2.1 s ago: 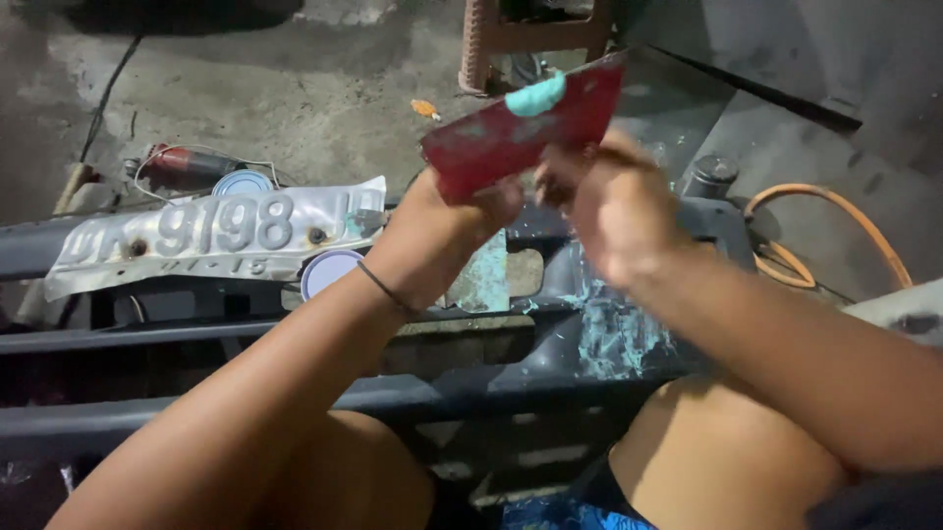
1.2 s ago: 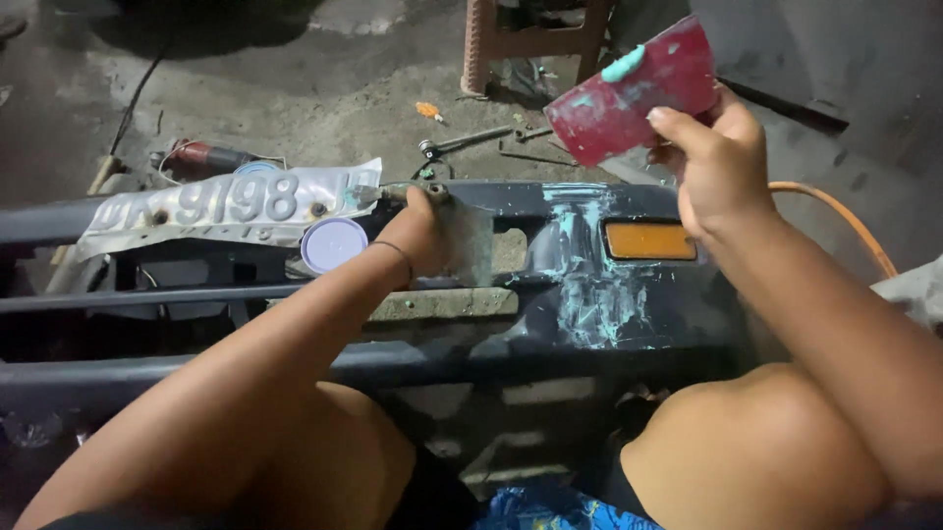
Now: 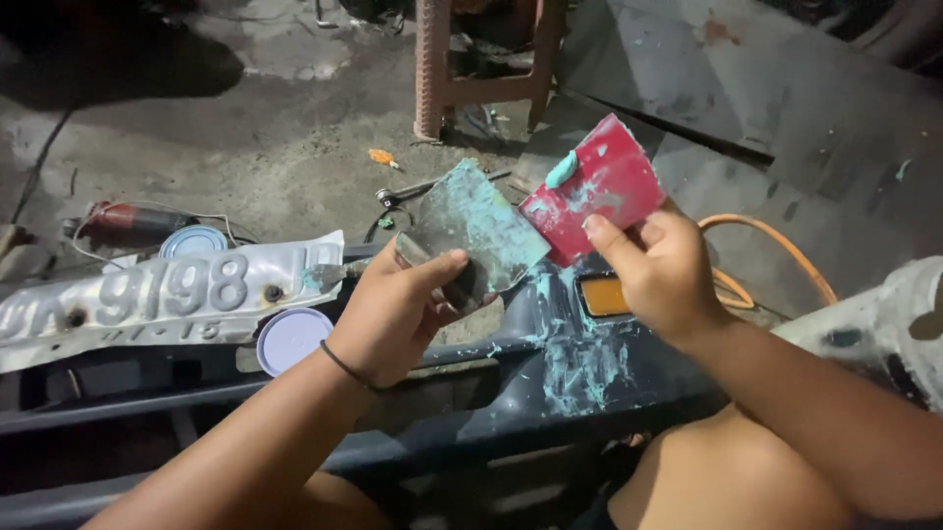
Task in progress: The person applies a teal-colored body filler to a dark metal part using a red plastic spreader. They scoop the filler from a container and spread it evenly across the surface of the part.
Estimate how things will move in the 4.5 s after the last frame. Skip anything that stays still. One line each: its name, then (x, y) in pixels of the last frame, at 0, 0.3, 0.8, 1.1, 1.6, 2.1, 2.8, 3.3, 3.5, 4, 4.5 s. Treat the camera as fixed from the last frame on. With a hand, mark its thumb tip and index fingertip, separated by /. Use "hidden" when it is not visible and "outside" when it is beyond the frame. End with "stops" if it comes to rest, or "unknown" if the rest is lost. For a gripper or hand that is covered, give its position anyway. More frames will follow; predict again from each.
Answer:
red plastic spreader: (594, 188) (569, 215) (571, 238) (572, 243) (590, 195) (560, 203) (503, 256) (539, 296) (573, 220) (556, 220) (571, 207)
metal putty scraper: (471, 234) (465, 228) (474, 235) (477, 227) (466, 236) (459, 244) (453, 256) (428, 218) (452, 236) (474, 225) (445, 208)
left hand: (461, 256)/(459, 230) (456, 249)/(453, 231) (475, 254)/(465, 231) (474, 252)/(464, 228) (454, 251)/(450, 229) (443, 239)/(445, 219) (430, 244)/(431, 227) (407, 211)/(406, 196) (434, 232)/(427, 208) (440, 241)/(434, 221) (411, 227)/(413, 202)
right hand: (592, 228)/(595, 212) (552, 242)/(557, 241) (574, 261)/(568, 260) (571, 267)/(575, 279) (603, 210)/(603, 158) (581, 207)/(561, 181) (546, 251)/(513, 257) (556, 288)/(531, 290) (590, 245)/(597, 200) (563, 262)/(584, 234) (598, 225)/(594, 180)

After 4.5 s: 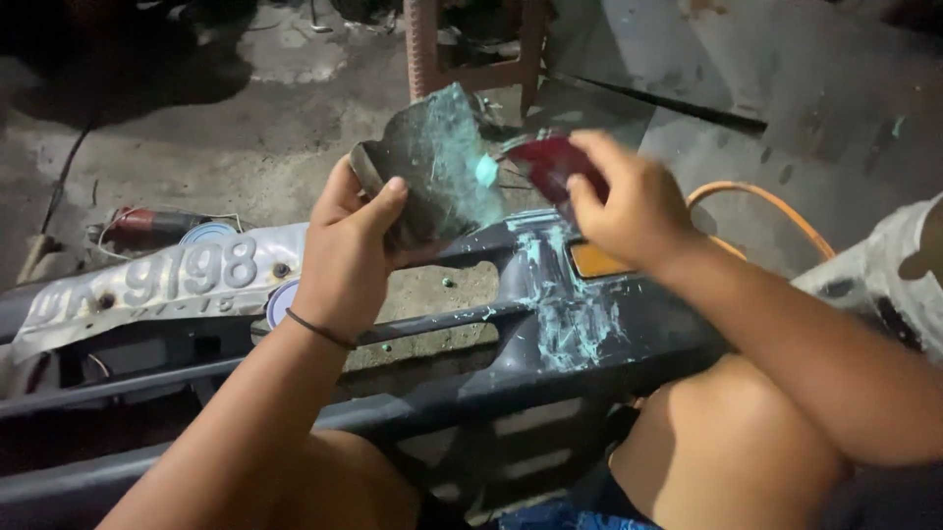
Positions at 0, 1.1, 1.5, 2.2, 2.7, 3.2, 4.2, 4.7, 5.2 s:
red plastic spreader: (551, 166) (493, 240) (533, 178) (531, 154) (494, 213) (531, 162) (523, 163) (522, 215) (512, 187)
metal putty scraper: (430, 166) (385, 165) (444, 203) (434, 198) (436, 207) (429, 180) (458, 198) (402, 153) (427, 167)
left hand: (400, 184)/(401, 164) (357, 168)/(352, 156) (409, 214)/(409, 203) (407, 199)/(397, 198) (412, 207)/(407, 188) (401, 186)/(397, 173) (431, 197)/(435, 184) (374, 161)/(364, 135) (398, 180)/(396, 170)
right hand: (578, 181)/(571, 139) (521, 227)/(489, 226) (536, 194)/(509, 162) (590, 170)/(541, 140) (548, 193)/(510, 210) (552, 183)/(544, 154) (575, 156)/(546, 162) (544, 198)/(520, 209) (527, 212)/(523, 200)

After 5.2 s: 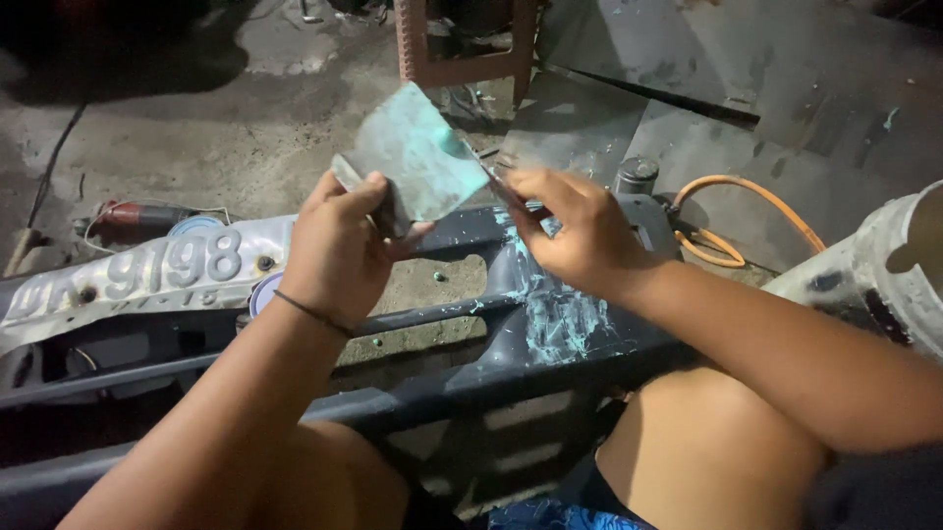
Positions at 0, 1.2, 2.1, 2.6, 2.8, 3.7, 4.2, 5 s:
red plastic spreader: (495, 180) (517, 162) (489, 174) (490, 212) (507, 166) (506, 149) (479, 216) (509, 175)
metal putty scraper: (410, 160) (417, 181) (440, 201) (402, 185) (421, 199) (428, 190) (404, 172) (387, 136)
left hand: (381, 174)/(379, 164) (393, 186)/(387, 172) (416, 200)/(406, 177) (379, 184)/(374, 175) (399, 200)/(396, 188) (402, 187)/(398, 165) (380, 176)/(374, 158) (354, 153)/(353, 137)
right hand: (511, 204)/(507, 192) (538, 184)/(530, 157) (546, 171)/(504, 171) (525, 203)/(497, 198) (532, 182)/(523, 155) (565, 153)/(530, 148) (540, 191)/(495, 207) (537, 189)/(515, 167)

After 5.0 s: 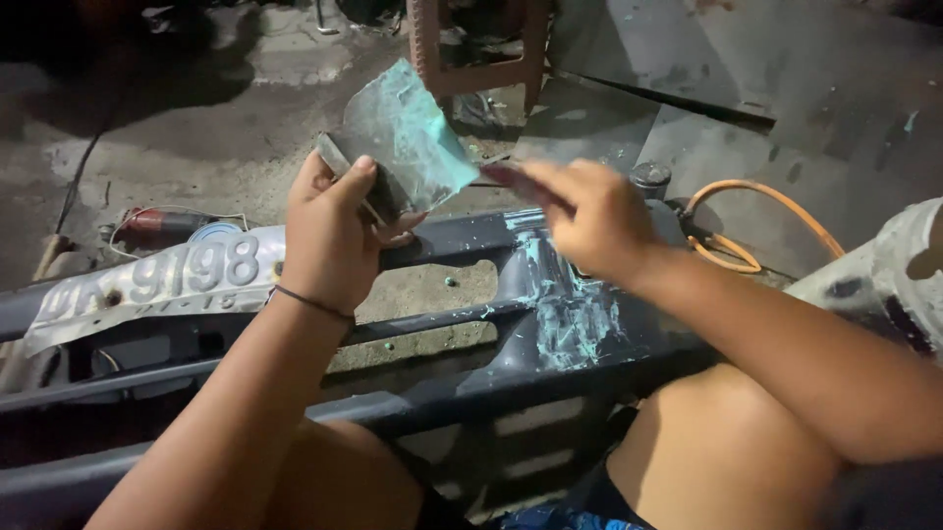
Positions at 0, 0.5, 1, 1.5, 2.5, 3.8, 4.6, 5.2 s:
red plastic spreader: (519, 183) (484, 192) (513, 178) (522, 177) (508, 171) (493, 211) (512, 153) (502, 200)
metal putty scraper: (401, 144) (435, 186) (430, 189) (406, 150) (438, 182) (408, 178) (401, 139) (439, 186)
left hand: (368, 161)/(367, 146) (405, 187)/(401, 172) (411, 189)/(406, 175) (376, 165)/(374, 143) (410, 190)/(410, 182) (391, 175)/(388, 159) (365, 166)/(363, 149) (417, 187)/(412, 173)
right hand: (546, 197)/(525, 175) (537, 192)/(502, 188) (533, 199)/(517, 172) (551, 195)/(532, 167) (532, 195)/(506, 168) (544, 194)/(507, 207) (561, 173)/(527, 150) (577, 188)/(520, 197)

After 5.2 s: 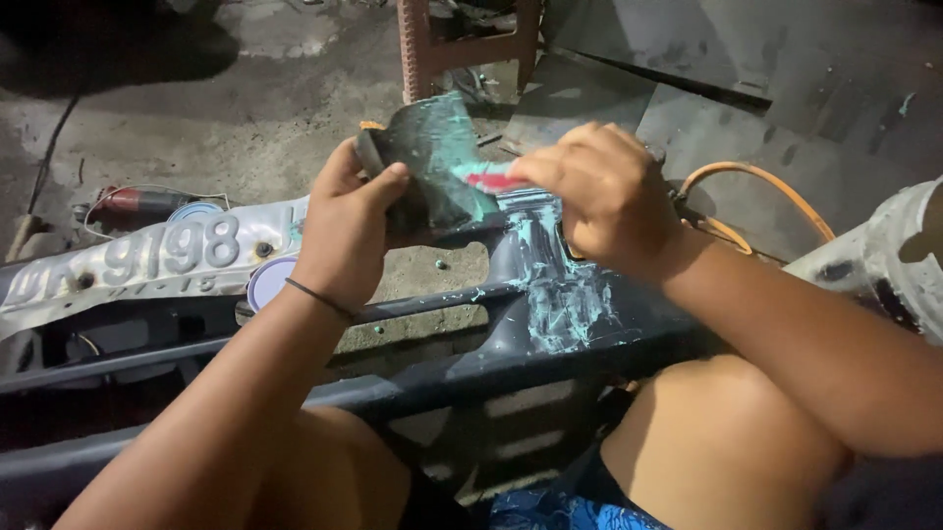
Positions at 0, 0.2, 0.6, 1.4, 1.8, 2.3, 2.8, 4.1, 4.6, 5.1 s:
red plastic spreader: (494, 180) (490, 205) (489, 154) (492, 180) (503, 140) (531, 141) (497, 186) (546, 260) (563, 244) (549, 270)
metal putty scraper: (427, 165) (411, 150) (434, 156) (422, 163) (413, 157) (392, 125) (441, 184) (437, 187) (449, 186) (462, 190)
left hand: (404, 166)/(398, 151) (385, 157)/(386, 145) (408, 176)/(409, 154) (398, 162)/(398, 144) (385, 163)/(383, 148) (362, 143)/(359, 126) (420, 175)/(418, 168) (416, 181)/(411, 173) (432, 186)/(426, 170) (441, 190)/(433, 183)
right hand: (572, 166)/(513, 176) (573, 190)/(517, 189) (543, 189)/(506, 163) (572, 165)/(512, 174) (551, 165)/(523, 140) (573, 166)/(536, 127) (571, 183)/(516, 179) (596, 257)/(556, 252) (608, 250)/(580, 253) (583, 252)/(572, 266)

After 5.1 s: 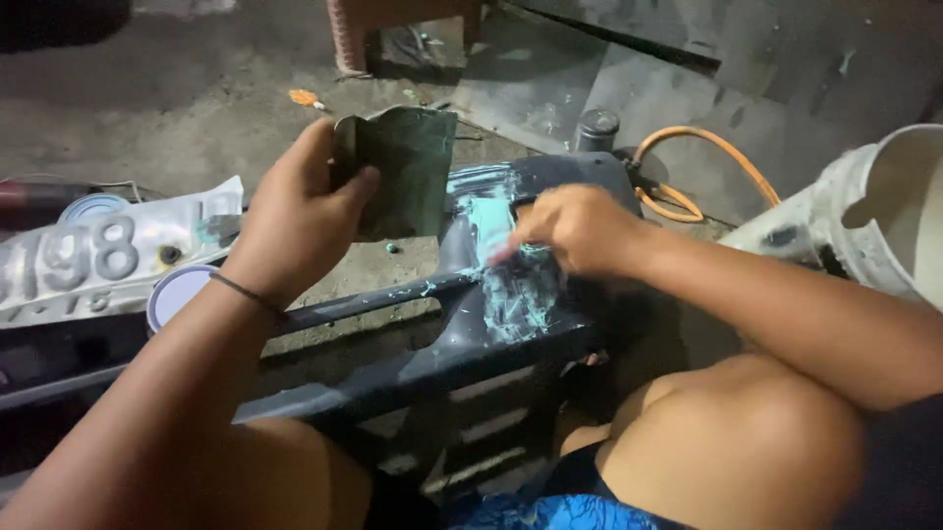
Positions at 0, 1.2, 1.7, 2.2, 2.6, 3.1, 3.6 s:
red plastic spreader: (502, 252) (511, 251) (521, 133) (408, 106) (407, 147) (450, 97) (410, 211)
metal putty scraper: (396, 172) (386, 192) (413, 159) (319, 135) (306, 115) (311, 156) (345, 195)
left hand: (371, 173)/(362, 165) (361, 182)/(358, 162) (384, 170)/(368, 181) (281, 163)/(257, 179) (267, 151)/(265, 136) (276, 160)/(277, 147) (322, 193)/(321, 173)
right hand: (537, 231)/(527, 246) (541, 241)/(507, 231) (523, 170)/(538, 109) (429, 152)/(429, 108) (410, 187)/(414, 150) (468, 114)/(472, 71) (479, 206)/(413, 204)

